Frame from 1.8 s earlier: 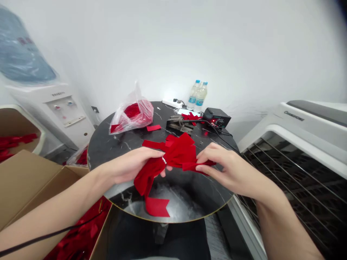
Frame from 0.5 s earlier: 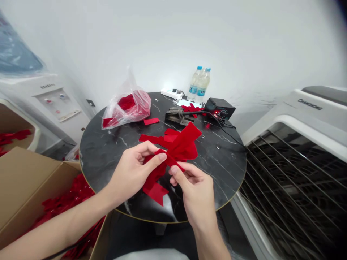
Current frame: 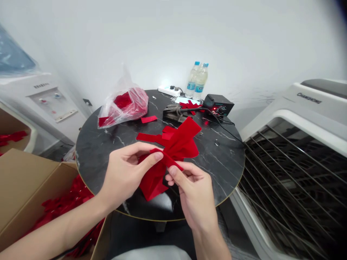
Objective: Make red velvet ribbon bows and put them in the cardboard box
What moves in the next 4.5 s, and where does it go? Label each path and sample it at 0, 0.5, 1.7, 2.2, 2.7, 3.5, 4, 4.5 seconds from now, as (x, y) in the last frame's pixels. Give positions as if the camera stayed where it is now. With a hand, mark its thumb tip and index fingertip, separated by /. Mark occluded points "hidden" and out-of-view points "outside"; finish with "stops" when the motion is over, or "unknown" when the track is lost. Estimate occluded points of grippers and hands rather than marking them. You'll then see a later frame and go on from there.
red velvet ribbon bow: (168, 155) (167, 159) (169, 158) (168, 169) (167, 166) (158, 185) (158, 174) (156, 180)
short red velvet strip: (168, 160) (167, 159) (170, 159) (167, 172) (166, 166) (166, 174) (166, 179) (163, 191)
left hand: (162, 153)/(161, 153) (160, 154)/(159, 153) (165, 152)/(162, 151) (166, 168)/(156, 162) (163, 166)/(162, 168) (159, 168)/(152, 197) (160, 173)/(161, 171) (156, 181)/(160, 180)
right hand: (169, 168)/(170, 164) (170, 166)/(172, 167) (173, 166)/(177, 168) (173, 173)/(179, 174) (170, 168)/(177, 172) unknown

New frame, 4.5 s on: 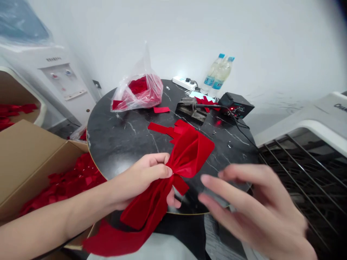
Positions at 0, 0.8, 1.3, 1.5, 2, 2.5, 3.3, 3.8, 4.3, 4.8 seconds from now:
red velvet ribbon bow: (173, 172) (169, 176) (165, 180) (165, 177) (169, 185) (169, 182) (166, 157) (163, 155) (160, 152) (159, 152)
short red velvet strip: (181, 185) (172, 187) hidden hidden hidden hidden hidden hidden hidden hidden
left hand: (174, 173)/(177, 172) (173, 175)/(168, 179) (170, 189)/(163, 186) (167, 187)/(165, 188) (168, 187)/(163, 198) (170, 188)/(171, 193) (168, 164)/(170, 160) (166, 160)/(166, 154) (159, 152)/(159, 143) (166, 152)/(165, 129)
right hand: (208, 182)/(201, 175) (193, 195)/(174, 185) (175, 182)/(171, 182) (174, 180)/(172, 181) (176, 181)/(172, 187) (176, 177)/(173, 184) (177, 163)/(178, 168) (174, 167)/(174, 160) (157, 176)/(158, 174) (182, 214)/(185, 219)

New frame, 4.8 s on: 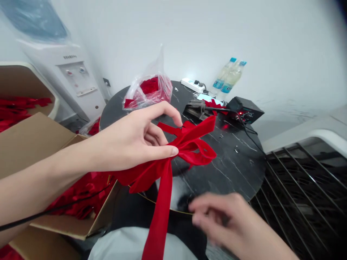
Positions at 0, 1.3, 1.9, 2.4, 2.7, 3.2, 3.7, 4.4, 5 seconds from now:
red velvet ribbon bow: (175, 150) (175, 144) (175, 145) (170, 133) (171, 140) (174, 163) (171, 176) (173, 174) (176, 165)
left hand: (183, 150)/(181, 129) (182, 142)/(174, 124) (180, 142)/(163, 119) (174, 129)/(167, 112) (175, 136)/(169, 120) (179, 166)/(176, 142) (179, 177)/(176, 155) (169, 175)/(178, 174) (171, 169)/(186, 165)
right hand: (192, 211)/(195, 216) (208, 185)/(204, 177) (187, 157)/(188, 157) (196, 193)/(195, 193) (186, 156)/(180, 151) (196, 173)/(186, 152) (178, 181)/(166, 168) (182, 168)/(168, 159) (183, 169)/(172, 155)

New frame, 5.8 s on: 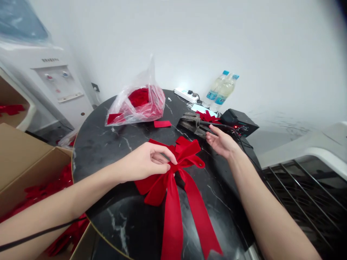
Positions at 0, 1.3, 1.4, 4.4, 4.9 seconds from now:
red velvet ribbon bow: (173, 166) (165, 171) stops
black soldering iron: (217, 126) (208, 188) (207, 196) hidden hidden
left hand: (172, 170)/(175, 167) (162, 173)/(171, 170) stops

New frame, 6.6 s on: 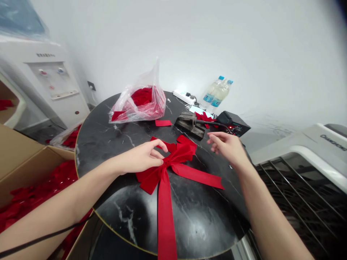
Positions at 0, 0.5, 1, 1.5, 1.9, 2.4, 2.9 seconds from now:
red velvet ribbon bow: (166, 162) (169, 162) (171, 159) (174, 164) (176, 165) (177, 167) (176, 170)
left hand: (167, 161)/(167, 153) (173, 157)/(168, 153) (173, 154)/(170, 150) (175, 161)/(174, 152) (176, 162)/(172, 147) (178, 164)/(173, 161) (179, 167)/(172, 161)

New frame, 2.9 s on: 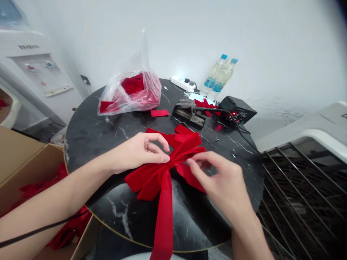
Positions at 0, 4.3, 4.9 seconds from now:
left hand: (173, 159)/(167, 153) (83, 193)/(79, 191) (56, 197)/(53, 195)

